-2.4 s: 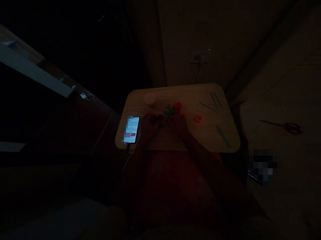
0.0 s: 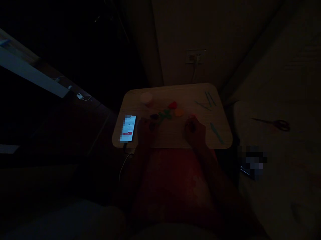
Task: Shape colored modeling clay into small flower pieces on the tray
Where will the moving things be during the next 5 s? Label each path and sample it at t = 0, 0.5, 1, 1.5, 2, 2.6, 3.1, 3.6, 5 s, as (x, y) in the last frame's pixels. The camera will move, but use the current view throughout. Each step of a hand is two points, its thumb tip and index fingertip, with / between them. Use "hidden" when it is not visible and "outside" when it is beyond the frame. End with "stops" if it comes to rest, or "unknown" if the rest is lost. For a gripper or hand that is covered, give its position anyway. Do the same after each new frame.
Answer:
left hand: (157, 125)/(155, 124) (176, 127)/(174, 128) (181, 128)/(178, 126) (180, 127)/(177, 131) (178, 125)/(176, 129) (177, 126)/(176, 127) (174, 123)/(173, 125) (177, 126)/(176, 126) (174, 126)/(173, 126)
right hand: (187, 125)/(185, 125) (174, 132)/(174, 125) (180, 127)/(180, 127) (180, 127)/(185, 129) (183, 125)/(184, 125) (182, 125)/(182, 125) (181, 127)/(182, 126) (181, 126)/(181, 127) (183, 124)/(183, 124)

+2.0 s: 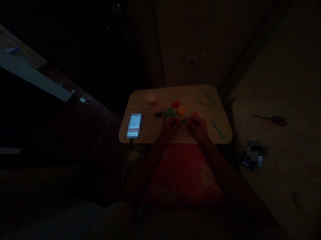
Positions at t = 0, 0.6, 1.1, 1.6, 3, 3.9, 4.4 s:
small green clay piece: (183, 123) (182, 121) (181, 121) (182, 121) (182, 120) (164, 115) (167, 116)
left hand: (181, 121)/(179, 125) (180, 122)/(179, 123) (177, 119)/(176, 122) (180, 121)/(179, 122) (178, 122)/(176, 122) (161, 116)/(161, 110) (165, 120)/(164, 117)
right hand: (185, 121)/(186, 121) (185, 121)/(185, 121) (184, 122)/(184, 123) (184, 122)/(184, 123) (186, 120)/(186, 120) (165, 110)/(163, 109) (169, 114)/(168, 113)

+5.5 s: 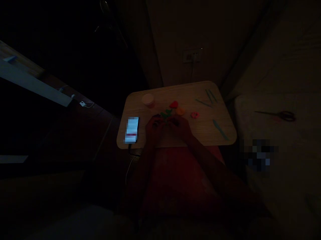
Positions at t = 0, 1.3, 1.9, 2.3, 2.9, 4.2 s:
left hand: (165, 122)/(162, 121) (179, 126)/(174, 136) (180, 128)/(176, 134) stops
right hand: (168, 122)/(167, 120) (177, 133)/(180, 133) (177, 133)/(180, 136) (177, 132)/(182, 138) (177, 134)/(180, 140) (178, 133)/(179, 127)

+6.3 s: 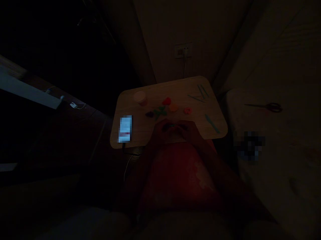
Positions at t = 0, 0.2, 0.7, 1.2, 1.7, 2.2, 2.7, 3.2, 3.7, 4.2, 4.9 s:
blue plastic sculpting knife: (212, 123) (212, 123) (212, 123) (212, 123) (210, 121) (207, 124) (183, 117) (183, 120) stops
left hand: (175, 127)/(172, 127) (173, 126)/(170, 129) (171, 124)/(170, 126) (174, 127)/(176, 124) (177, 131)/(179, 125) (174, 129)/(177, 122) (170, 125)/(173, 122) (171, 128)/(176, 125) (174, 128)/(177, 126) (174, 128)/(177, 125) (171, 130)/(176, 122)
right hand: (174, 126)/(177, 132) (174, 125)/(177, 132) (176, 124)/(177, 127) (181, 124)/(181, 126) (208, 121)/(212, 120) (212, 126)/(213, 127) (184, 118)/(182, 119) (183, 119)/(182, 120) (183, 119)/(181, 120) (183, 118)/(181, 119) (181, 118)/(182, 115)

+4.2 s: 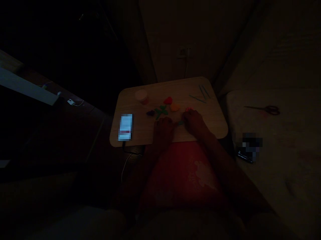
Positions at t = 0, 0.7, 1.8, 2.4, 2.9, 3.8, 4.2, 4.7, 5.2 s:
left hand: (175, 128)/(178, 124) (172, 130)/(177, 121) (173, 130)/(177, 123) (171, 129)/(174, 122) (172, 129)/(175, 123) (169, 126)/(172, 122) (170, 128)/(174, 122) stops

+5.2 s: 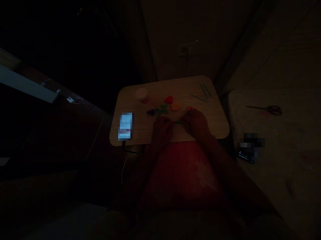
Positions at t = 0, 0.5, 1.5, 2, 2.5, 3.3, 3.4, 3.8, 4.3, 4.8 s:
left hand: (171, 126)/(175, 124) (171, 127)/(175, 123) (174, 130)/(180, 124) stops
right hand: (182, 119)/(180, 121) (184, 120)/(182, 121) (186, 120)/(183, 120) (189, 120)/(186, 120) (190, 121)/(186, 120) (190, 121)/(186, 120) (190, 121)/(186, 121) (190, 122)/(186, 121) stops

